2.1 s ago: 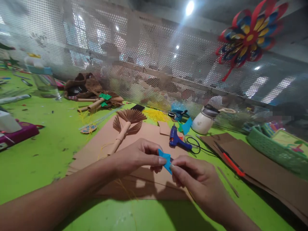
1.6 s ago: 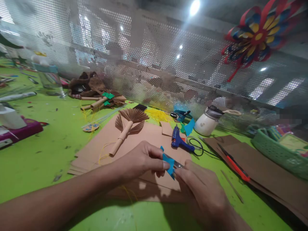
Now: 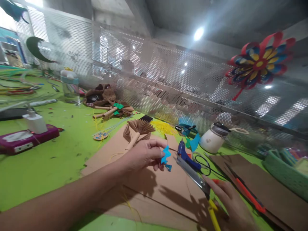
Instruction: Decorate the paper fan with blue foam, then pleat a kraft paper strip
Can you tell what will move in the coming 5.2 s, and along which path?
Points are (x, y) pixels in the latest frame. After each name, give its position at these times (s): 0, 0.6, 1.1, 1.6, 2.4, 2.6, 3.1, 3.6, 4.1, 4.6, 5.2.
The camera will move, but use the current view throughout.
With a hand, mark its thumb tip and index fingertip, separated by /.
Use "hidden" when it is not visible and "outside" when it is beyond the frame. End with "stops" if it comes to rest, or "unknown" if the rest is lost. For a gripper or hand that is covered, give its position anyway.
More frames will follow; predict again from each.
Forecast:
blue foam star: (166, 155) (168, 164) (170, 168) (170, 169) (167, 151) (167, 153) (176, 172) (178, 178) (181, 179) (180, 177) (179, 181)
scissors with red and yellow handles: (205, 188) (208, 196) (206, 197) (205, 198) (210, 194) (211, 196) (239, 213) stops
left hand: (169, 154)/(168, 152) (168, 166)/(169, 158) (173, 167)/(172, 163) (171, 168)/(171, 163) (171, 156)/(167, 152) (171, 154)/(166, 157) (180, 169)/(175, 177) (180, 175)/(175, 183) (184, 184)/(176, 184) (183, 181)/(176, 181) (182, 179)/(175, 184)
right hand: (213, 201)/(204, 180) (219, 207)/(210, 186) (218, 208)/(207, 187) (213, 212)/(205, 189) (214, 206)/(206, 189) (219, 211)/(209, 189) (178, 172)/(171, 170) (182, 178)/(177, 181) (190, 176)/(184, 187) (181, 182)/(177, 188) (178, 182)/(178, 191)

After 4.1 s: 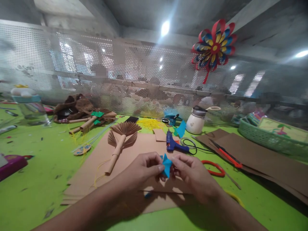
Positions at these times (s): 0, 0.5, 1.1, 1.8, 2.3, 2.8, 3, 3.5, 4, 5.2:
left hand: (169, 168)/(163, 171) (168, 167)/(164, 169) (168, 165)/(164, 172) (169, 164)/(165, 171) (168, 165)/(165, 172) (167, 167)/(164, 172) (167, 167)/(164, 172) (168, 166)/(165, 173) (175, 175)/(172, 180) (165, 165)/(164, 176)
right hand: (173, 159)/(171, 171) (168, 168)/(166, 175) (165, 169)/(168, 177) (170, 165)/(169, 175) (172, 165)/(166, 174) (169, 175)/(167, 175) (169, 175)/(167, 175) (168, 176)/(167, 175) (168, 167)/(169, 173) (168, 166)/(168, 173)

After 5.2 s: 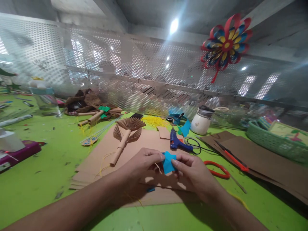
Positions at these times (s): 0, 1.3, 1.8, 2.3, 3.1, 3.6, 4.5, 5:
blue foam star: (168, 162) (167, 164) (166, 160) (165, 161) (165, 160) (164, 160) (159, 148) (159, 149)
scissors with red and yellow handles: (213, 173) (213, 173) (213, 173) (213, 173) (213, 173) (213, 173) (196, 170) (199, 174)
left hand: (168, 159)/(167, 170) (165, 150)/(167, 164) (167, 161)/(163, 166) (166, 161)/(163, 165) (166, 160)/(160, 165) (164, 148)/(163, 160) (159, 149)/(160, 154) (162, 147)/(161, 153)
right hand: (171, 161)/(171, 168) (168, 164)/(171, 175) (181, 149)/(173, 164) (169, 159)/(170, 174) (175, 152)/(171, 167) (167, 164)/(171, 174) (201, 172)/(197, 173) (215, 184)/(199, 170)

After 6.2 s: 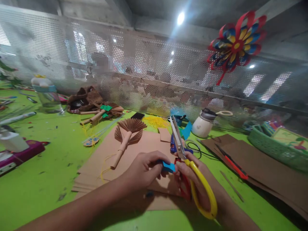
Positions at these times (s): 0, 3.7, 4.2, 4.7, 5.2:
blue foam star: (168, 167) (149, 147) (149, 147) (150, 147) (157, 155)
scissors with red and yellow handles: (183, 159) hidden hidden (174, 171) (175, 173)
left hand: (164, 167)/(171, 166) (156, 145)/(154, 152) (156, 144)/(154, 152) (156, 145)/(153, 152) (160, 152)/(160, 160)

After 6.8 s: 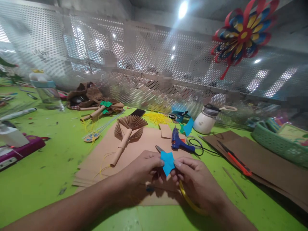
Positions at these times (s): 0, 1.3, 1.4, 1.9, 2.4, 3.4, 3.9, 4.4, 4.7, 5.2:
left hand: (169, 166)/(169, 175) (166, 158)/(161, 168) (166, 159)/(162, 169) (165, 157)/(164, 169) (164, 157)/(160, 168) (169, 163)/(166, 166) (164, 157)/(162, 167) (167, 160)/(162, 168) (162, 147)/(163, 164) (166, 160)/(163, 164)
right hand: (174, 162)/(172, 171) (172, 167)/(171, 177) (171, 167)/(171, 179) (172, 172)/(176, 185) (170, 172)/(174, 187) (173, 170)/(174, 181) (172, 167)/(175, 178) stops

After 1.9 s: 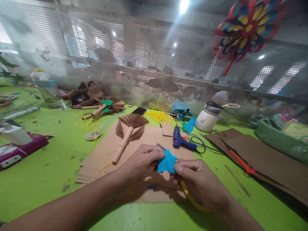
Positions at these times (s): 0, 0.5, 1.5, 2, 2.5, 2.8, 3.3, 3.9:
left hand: (166, 155)/(165, 167) (166, 155)/(161, 166) (171, 161)/(168, 163) (165, 154)/(163, 164) (169, 158)/(164, 165) (164, 144)/(164, 162) (168, 158)/(164, 162) (168, 164)/(170, 164)
right hand: (174, 170)/(178, 182) (172, 170)/(176, 184) (174, 167)/(175, 178) (173, 165)/(177, 176) (174, 164)/(177, 174) (173, 163)/(177, 174) (172, 164)/(176, 175) (174, 162)/(173, 170)

